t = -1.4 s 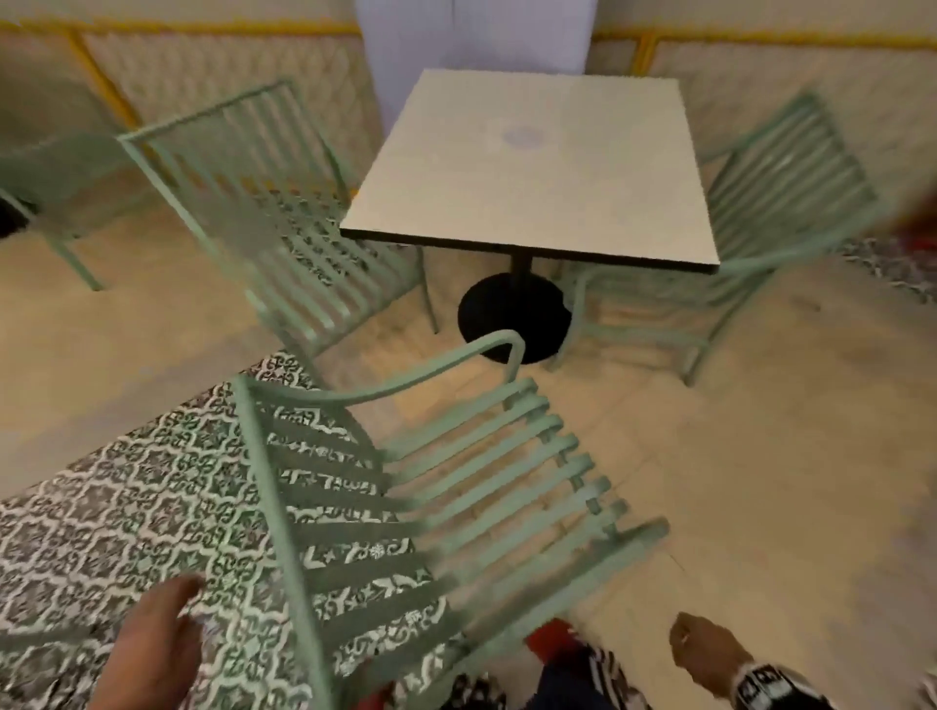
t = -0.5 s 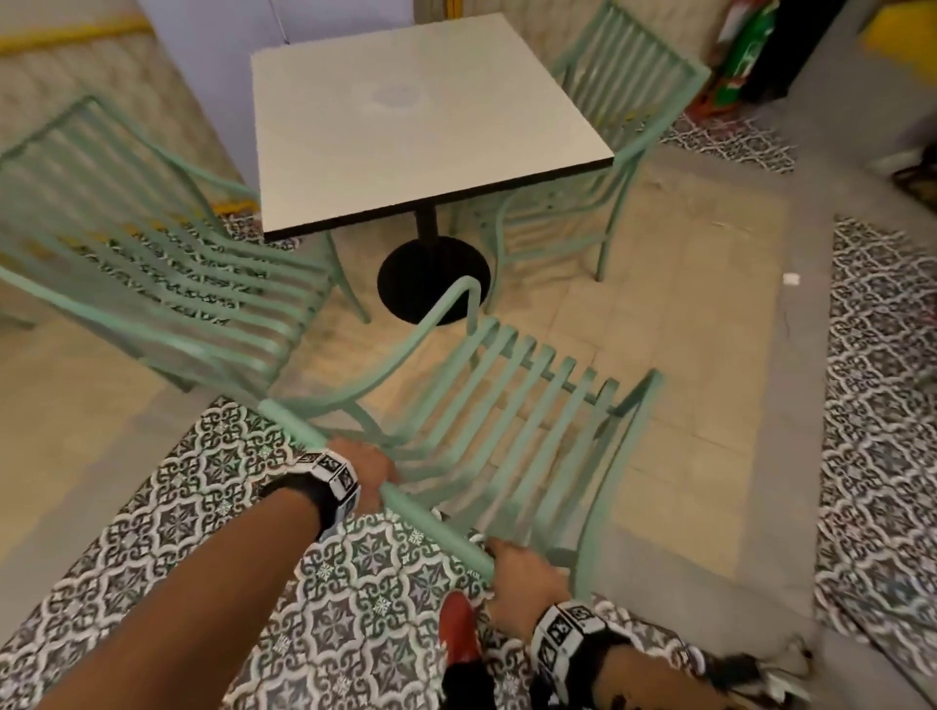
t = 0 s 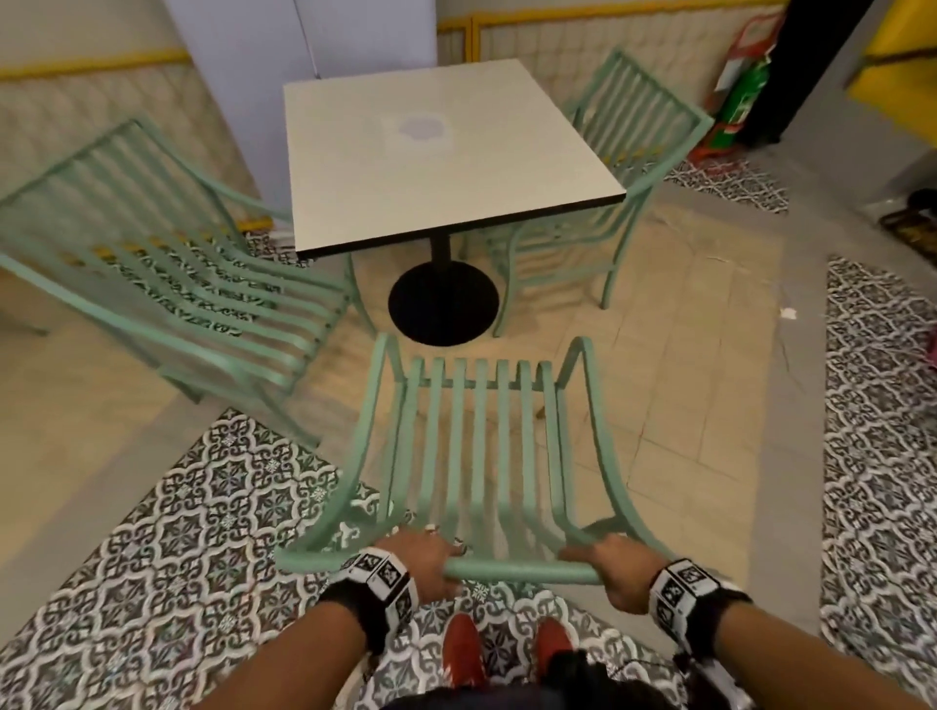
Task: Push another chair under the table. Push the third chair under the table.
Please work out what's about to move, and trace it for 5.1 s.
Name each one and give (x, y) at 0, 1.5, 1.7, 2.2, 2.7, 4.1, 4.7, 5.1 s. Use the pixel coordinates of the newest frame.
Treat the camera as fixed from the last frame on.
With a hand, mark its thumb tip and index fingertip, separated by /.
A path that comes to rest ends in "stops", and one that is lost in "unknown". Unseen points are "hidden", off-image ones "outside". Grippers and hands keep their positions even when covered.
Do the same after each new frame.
mint green slatted armchair: (476, 476) (459, 364) (459, 368) (459, 373) (454, 357) stops
left hand: (460, 594)/(460, 572) (439, 390)/(450, 370) (448, 392)/(454, 372) (448, 393)/(453, 373) unknown
right hand: (609, 580)/(556, 558) (576, 347)/(539, 351) (580, 345)/(544, 352) (582, 343)/(545, 340) unknown

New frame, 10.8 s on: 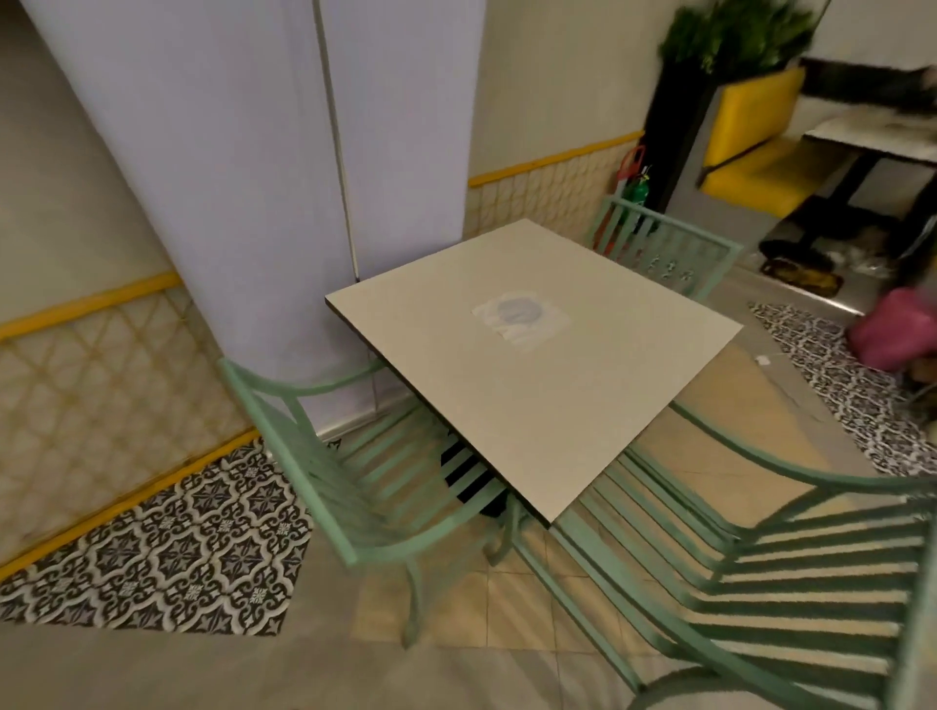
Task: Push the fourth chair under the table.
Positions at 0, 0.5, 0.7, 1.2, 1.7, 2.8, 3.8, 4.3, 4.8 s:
mint green slatted armchair: (717, 578) (717, 578) (717, 578) (717, 578) hidden (862, 536) (843, 522) (847, 521) (828, 497)

